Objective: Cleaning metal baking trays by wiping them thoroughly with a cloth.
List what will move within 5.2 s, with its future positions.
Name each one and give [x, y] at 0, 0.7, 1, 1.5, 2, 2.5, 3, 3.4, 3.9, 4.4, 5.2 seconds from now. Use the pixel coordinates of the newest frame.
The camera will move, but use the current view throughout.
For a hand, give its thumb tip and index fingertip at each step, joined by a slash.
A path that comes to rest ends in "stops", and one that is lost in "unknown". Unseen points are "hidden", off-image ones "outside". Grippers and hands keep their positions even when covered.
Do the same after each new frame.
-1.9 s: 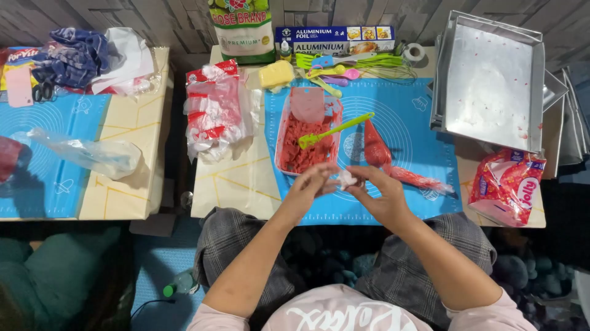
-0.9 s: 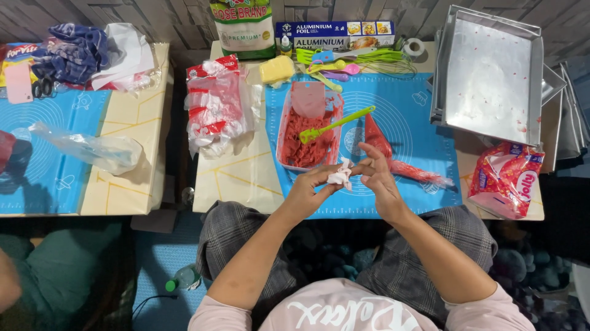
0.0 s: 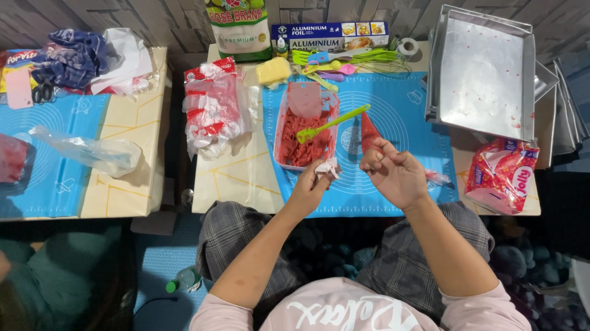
small crumpled white tissue: [327, 167] [331, 167] [329, 167] [330, 171] [338, 169] [361, 161] [351, 169] [346, 170] [341, 171] [374, 150] [347, 171]
left hand: [330, 177]/[331, 165] [331, 170]/[339, 161] [335, 168]/[339, 166] [340, 173]/[343, 169] [329, 165]/[338, 159] [279, 146]/[324, 142] [280, 146]/[326, 141] [274, 147]/[318, 139] [282, 152]/[333, 143] [269, 148]/[313, 135] [331, 162]/[342, 156]
right hand: [395, 155]/[375, 138] [375, 152]/[351, 143] [362, 159]/[346, 145] [362, 159]/[357, 142] [340, 176]/[338, 166] [369, 158]/[360, 148] [361, 167]/[352, 153] [351, 171]/[348, 159] [349, 164]/[347, 165] [383, 148]/[380, 139] [354, 171]/[351, 162]

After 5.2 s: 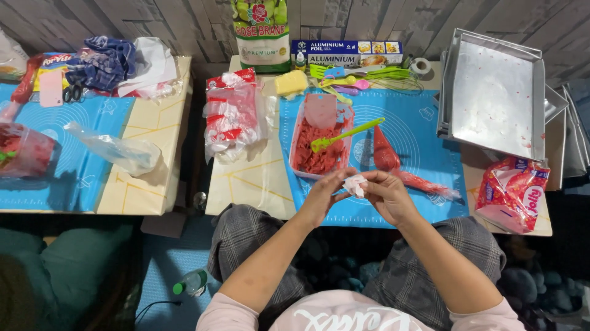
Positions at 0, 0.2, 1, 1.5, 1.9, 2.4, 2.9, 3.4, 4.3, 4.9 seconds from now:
small crumpled white tissue: [356, 185] [352, 188] [331, 203] hidden hidden hidden [263, 225] [292, 221] [321, 213] [316, 278]
red and clear plastic packet: [233, 113] [233, 113] [233, 113] [233, 113] [228, 113] [240, 117] [247, 119] [254, 120] stops
left hand: [341, 175]/[352, 170] [362, 204]/[358, 172] [300, 184]/[300, 193] [210, 123]/[200, 131] [230, 123]/[218, 116] [230, 121]/[224, 113] [230, 132]/[226, 123] [216, 129]/[210, 125] [209, 137]/[210, 135] [218, 134]/[218, 133]
right hand: [363, 185]/[360, 176] [360, 187]/[359, 179] [334, 205]/[332, 192] [284, 198]/[276, 193] [261, 159]/[259, 161] [217, 198]/[215, 197] [266, 225]/[263, 223] [297, 218]/[292, 213] [324, 214]/[323, 214] [317, 274]/[311, 271]

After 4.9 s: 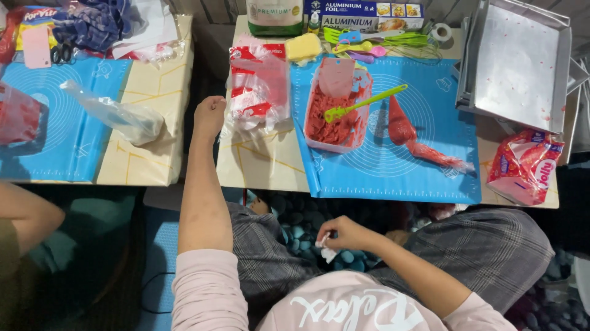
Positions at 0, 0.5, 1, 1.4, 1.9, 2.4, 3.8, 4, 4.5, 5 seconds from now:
small crumpled white tissue: [326, 248] [380, 223] hidden hidden hidden hidden hidden hidden hidden hidden
plastic tub of red dough: [337, 109] [337, 109] [337, 109] [337, 109] [337, 109] [335, 107] [356, 97] [357, 96] hidden hidden
metal baking tray: [519, 66] [519, 66] [519, 66] [519, 66] [519, 66] [519, 66] [539, 37] [507, 39] [367, 79] [356, 98]
left hand: [222, 101]/[222, 100] [239, 99]/[240, 96] [243, 94]/[243, 92] [269, 90]/[271, 84] [302, 115]/[301, 107] [302, 118]/[301, 105] [323, 109]/[321, 97] [323, 98]/[318, 88] [298, 109]/[309, 101] [291, 116]/[304, 109]
right hand: [327, 245]/[321, 242] [389, 225]/[393, 223] [428, 215]/[440, 218] [395, 206]/[405, 217] [418, 138]/[417, 142] [432, 131]/[434, 125] [483, 118]/[493, 120] [467, 131]/[478, 126] [384, 175]/[386, 162] [552, 150]/[551, 156]

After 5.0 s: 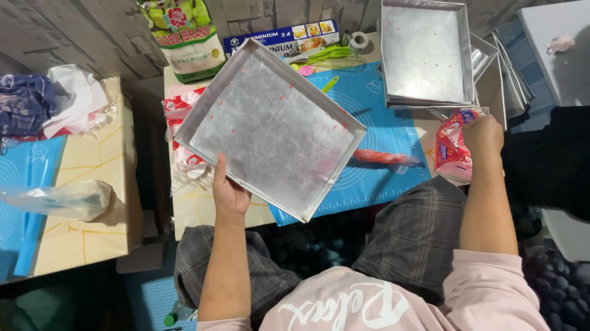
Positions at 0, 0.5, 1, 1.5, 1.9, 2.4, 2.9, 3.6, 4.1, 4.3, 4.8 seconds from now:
metal baking tray: [271, 129] [272, 132] [275, 131] [275, 131] [275, 131] [272, 131] [278, 136] [279, 138] [275, 138] [274, 136] [269, 129]
large white tissue sheet: hidden hidden hidden [464, 137] [462, 132] [468, 133] [434, 104] [347, 158] [356, 155] [370, 150] [343, 146]
left hand: [222, 157]/[234, 146] [222, 157]/[234, 147] [223, 155]/[234, 145] [225, 155]/[237, 146] [225, 154]/[237, 145] [224, 154]/[236, 145] [224, 154]/[241, 145] [225, 152]/[246, 149] [225, 152]/[247, 146] [221, 153]/[244, 148] [221, 154]/[242, 144]
right hand: [472, 127]/[474, 132] [469, 133]/[473, 133] [461, 139]/[454, 128] [479, 135]/[490, 138] [449, 139]/[478, 136] [482, 131]/[482, 130] [434, 135]/[437, 132] [356, 129]/[365, 129] [365, 127]/[368, 138] [379, 119]/[372, 126] [344, 143]/[351, 126]

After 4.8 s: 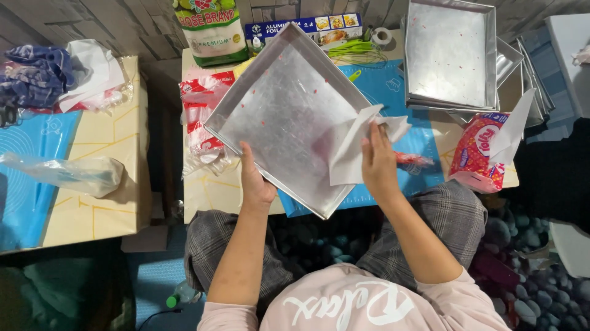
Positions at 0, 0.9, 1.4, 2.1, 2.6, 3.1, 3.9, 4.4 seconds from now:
metal baking tray: [295, 120] [305, 122] [300, 122] [298, 110] [302, 114] [292, 108] [295, 110] [315, 123]
large white tissue sheet: [361, 143] [336, 137] [382, 131] [372, 129] [374, 135] [332, 160] [367, 151] [368, 111]
left hand: [238, 142]/[258, 134] [243, 144]/[267, 136] [240, 141]/[259, 136] [269, 148]/[269, 141] [275, 147]/[274, 141] [262, 146]/[262, 139] [266, 148]/[265, 139] [286, 152]/[286, 145]
right hand: [363, 140]/[371, 123] [342, 138]/[332, 131] [379, 125]/[382, 126] [367, 141]/[370, 133] [366, 152]/[371, 130] [340, 177]/[337, 167] [364, 172]/[361, 157] [354, 127]/[360, 97]

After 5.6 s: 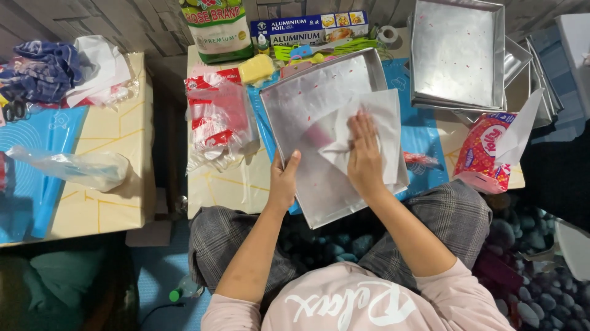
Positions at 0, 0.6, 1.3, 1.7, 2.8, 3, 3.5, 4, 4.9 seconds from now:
metal baking tray: [334, 137] [342, 147] [348, 155] [353, 157] [355, 154] [354, 153] [356, 154] [355, 157] [345, 148]
large white tissue sheet: [360, 136] [383, 138] [375, 112] [360, 119] [356, 117] [331, 126] [331, 125] [340, 114] [323, 144]
left hand: [297, 153]/[292, 139] [306, 156]/[302, 141] [313, 162]/[308, 144] [313, 164]/[309, 146] [314, 161]/[310, 142] [312, 162]/[306, 143] [313, 162]/[307, 142] [318, 164]/[311, 144] [298, 163]/[294, 144]
right hand: [356, 140]/[351, 117] [378, 143]/[377, 118] [365, 114]/[363, 90] [353, 118]/[351, 94] [342, 121]/[351, 96] [312, 139]/[311, 108] [310, 136]/[313, 109] [330, 120]/[339, 101] [306, 159]/[303, 138]

